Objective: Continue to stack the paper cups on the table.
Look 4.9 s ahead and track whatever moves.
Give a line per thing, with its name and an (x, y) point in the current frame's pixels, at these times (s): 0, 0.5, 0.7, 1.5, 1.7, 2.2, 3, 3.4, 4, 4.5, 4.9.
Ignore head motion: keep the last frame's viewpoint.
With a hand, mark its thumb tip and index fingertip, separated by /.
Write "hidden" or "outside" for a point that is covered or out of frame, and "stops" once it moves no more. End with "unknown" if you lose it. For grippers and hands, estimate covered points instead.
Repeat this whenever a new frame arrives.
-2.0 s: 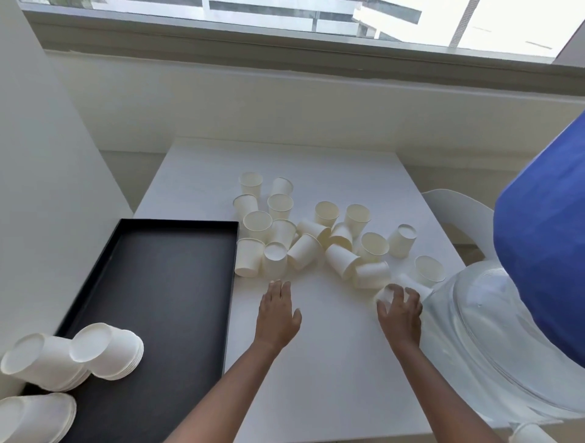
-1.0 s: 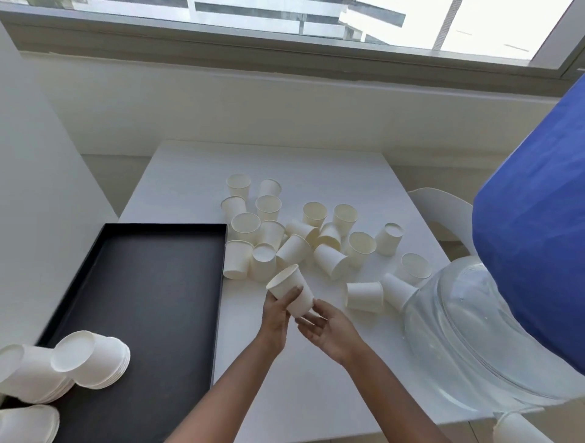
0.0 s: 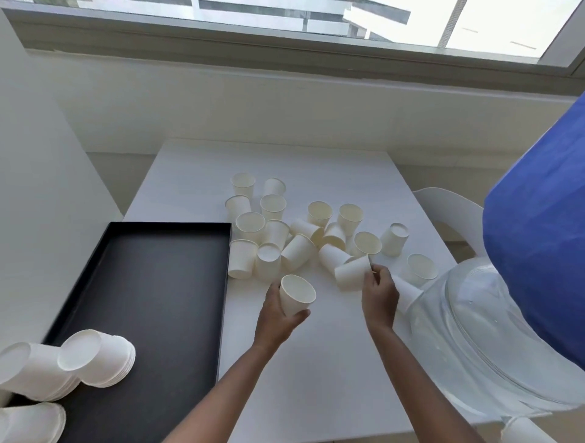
white paper cup: (296, 295) (291, 295) (291, 293) (287, 293) (286, 295) (285, 297) (279, 302) (284, 302) (285, 292) stops
white paper cup: (354, 274) (298, 273) (292, 277) hidden hidden hidden hidden hidden hidden hidden hidden
white paper cup: (406, 294) (406, 294) (406, 294) (393, 291) (388, 300) (321, 260) (294, 280) (291, 277) hidden hidden hidden
left hand: (309, 310)/(287, 286) (311, 300)/(289, 273) (308, 300)/(284, 273) (299, 307)/(278, 282) (298, 309)/(278, 285) (296, 311)/(276, 285) (288, 312)/(275, 280) (306, 307)/(281, 281) (297, 307)/(275, 282) (304, 311)/(286, 283) (300, 308)/(281, 279)
right hand: (372, 272)/(369, 271) (302, 285)/(298, 280) (308, 289)/(305, 276) (395, 295)/(396, 279) (385, 306)/(389, 289) (331, 252)/(331, 241) (290, 294)/(301, 251) (278, 293)/(303, 266) (360, 277)/(364, 253) (410, 278)/(407, 276) (409, 276)/(411, 272)

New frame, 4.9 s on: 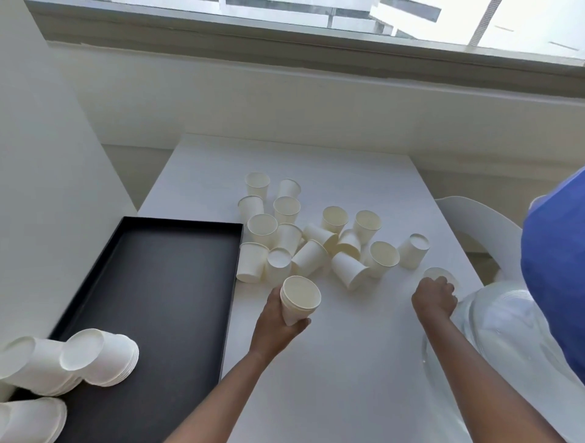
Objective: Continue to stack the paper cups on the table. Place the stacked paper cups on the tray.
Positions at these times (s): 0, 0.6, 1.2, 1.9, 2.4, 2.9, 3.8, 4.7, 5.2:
white paper cup: (298, 302) (297, 301) (291, 305) (286, 294) (284, 297) (281, 297) (255, 286) (203, 325) (124, 374)
white paper cup: (439, 281) (396, 271) (300, 279) hidden hidden hidden hidden hidden hidden
white paper cup: (350, 271) (350, 271) (350, 271) (346, 268) (348, 269) (317, 251) (253, 276) hidden hidden
left hand: (309, 319)/(291, 287) (309, 319)/(291, 285) (305, 319)/(287, 290) (301, 310)/(278, 283) (298, 313)/(276, 285) (291, 314)/(272, 289) (272, 295)/(241, 267) (156, 293)/(164, 277) (40, 339)/(72, 311)
right hand: (428, 292)/(429, 287) (416, 272)/(416, 270) (306, 290)/(301, 284) (344, 278)/(355, 264) (351, 274)/(352, 277) (341, 254)/(339, 249) (278, 275)/(281, 263) (199, 307)/(197, 313) (101, 384)/(137, 343)

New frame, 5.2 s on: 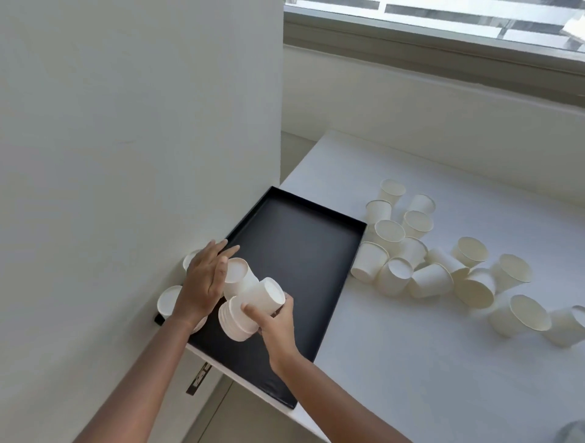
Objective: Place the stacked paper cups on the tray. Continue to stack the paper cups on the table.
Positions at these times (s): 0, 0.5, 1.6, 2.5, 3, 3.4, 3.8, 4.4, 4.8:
white paper cup: (252, 309) (216, 318) (211, 318) stops
white paper cup: (394, 277) (394, 277) (394, 277) (389, 282) (386, 261) (363, 263) (356, 268) (365, 275) (374, 279)
white paper cup: (430, 280) (430, 280) (430, 280) (430, 280) (430, 280) (430, 280) (422, 282) (427, 270) (396, 254)
left hand: (222, 256)/(236, 245) (220, 267)/(230, 252) (349, 284)/(343, 260) (365, 285)/(356, 263) (383, 267)/(368, 263) (384, 268)/(362, 252) (377, 278)/(355, 257) (383, 292)/(361, 264) (393, 299)/(376, 266)
right hand: (242, 308)/(267, 289) (202, 331)/(218, 294) (364, 309)/(363, 290) (403, 283)/(404, 282) (404, 276)/(400, 267) (414, 282)/(408, 281) (433, 268)/(450, 266) (448, 258)/(445, 254) (402, 260)/(399, 251)

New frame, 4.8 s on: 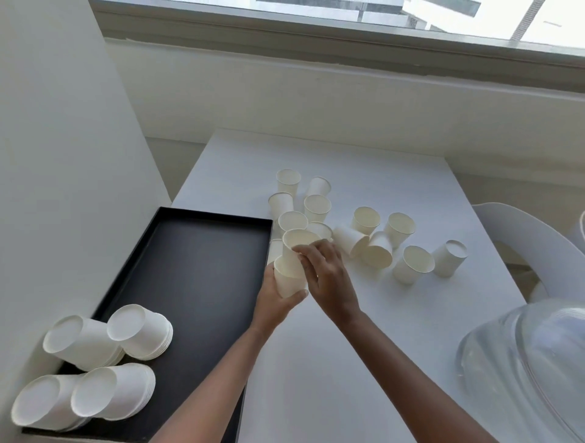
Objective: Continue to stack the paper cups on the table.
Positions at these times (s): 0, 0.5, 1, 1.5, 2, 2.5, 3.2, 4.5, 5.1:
white paper cup: (290, 277) (310, 267) (338, 267) (336, 277) (329, 285) (332, 271) (335, 274) (336, 266) (331, 253)
white paper cup: (300, 248) (313, 251) hidden hidden hidden hidden hidden hidden hidden
white paper cup: (276, 250) (276, 250) (288, 253) (286, 273) (316, 236) (332, 254) hidden hidden hidden
white paper cup: (292, 222) (292, 222) (292, 222) (292, 222) (292, 222) (292, 222) (293, 224) (329, 230) (331, 242)
left hand: (309, 293)/(287, 264) (322, 284)/(303, 253) (287, 258)/(277, 236) (290, 255)/(285, 253) (313, 232)/(307, 233) (328, 264)/(325, 261) (297, 244)/(295, 219) (324, 246)/(331, 240) (344, 270)/(311, 231)
right hand: (305, 254)/(300, 246) (297, 270)/(321, 238) (322, 265)/(355, 240) (320, 279)/(349, 249) (312, 290)/(346, 255) (314, 276)/(338, 252) (322, 291)/(346, 261) (320, 275)/(344, 252) (318, 271)/(341, 248)

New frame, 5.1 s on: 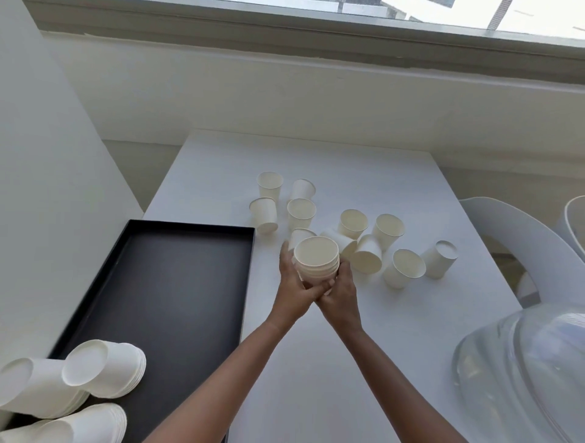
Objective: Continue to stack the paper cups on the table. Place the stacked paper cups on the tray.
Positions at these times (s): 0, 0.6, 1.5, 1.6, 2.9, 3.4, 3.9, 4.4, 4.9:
white paper cup: (316, 265) (299, 273) (301, 277) (296, 281) (260, 313) (205, 344) (154, 414) outside outside
white paper cup: (405, 269) (404, 265) (322, 244) (308, 257) hidden hidden hidden hidden hidden
left hand: (332, 282)/(295, 241) (319, 282)/(292, 259) (314, 294)/(290, 264) (314, 295)/(286, 265) (267, 346)/(242, 290) (140, 307)/(143, 289) (139, 314)/(117, 298) (163, 306)/(137, 291) (241, 303)/(221, 276)
right hand: (303, 284)/(327, 257) (395, 275)/(410, 253) (338, 252)/(335, 241) (323, 263)/(320, 256) (257, 297)/(236, 305) (207, 324)/(213, 321) (125, 442)/(133, 387) outside/(117, 438) (252, 350)/(248, 333)

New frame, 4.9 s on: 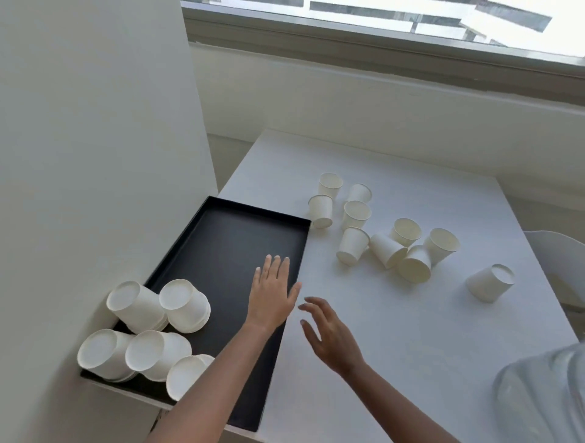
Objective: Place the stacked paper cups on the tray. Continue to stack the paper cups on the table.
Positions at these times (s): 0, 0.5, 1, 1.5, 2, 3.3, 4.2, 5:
white paper cup: (415, 264) (415, 264) (415, 264) (415, 264) (416, 264) (382, 277) (372, 284) (350, 276)
white paper cup: (491, 282) (491, 282) (491, 282) (491, 282) (491, 282) (491, 282) (481, 290) (375, 257)
left hand: (298, 278)/(284, 253) (332, 308)/(319, 279) (332, 308)/(320, 278) (333, 304)/(327, 277) (339, 284)/(331, 257) (394, 290)/(382, 248) (382, 294)/(370, 255) (363, 283)/(350, 248)
right hand: (301, 321)/(300, 307) (367, 310)/(376, 295) (367, 318)/(378, 302) (384, 313)/(391, 298) (428, 275)/(426, 258) (429, 254)/(423, 252) (478, 279)/(501, 275) (373, 264)/(382, 237)

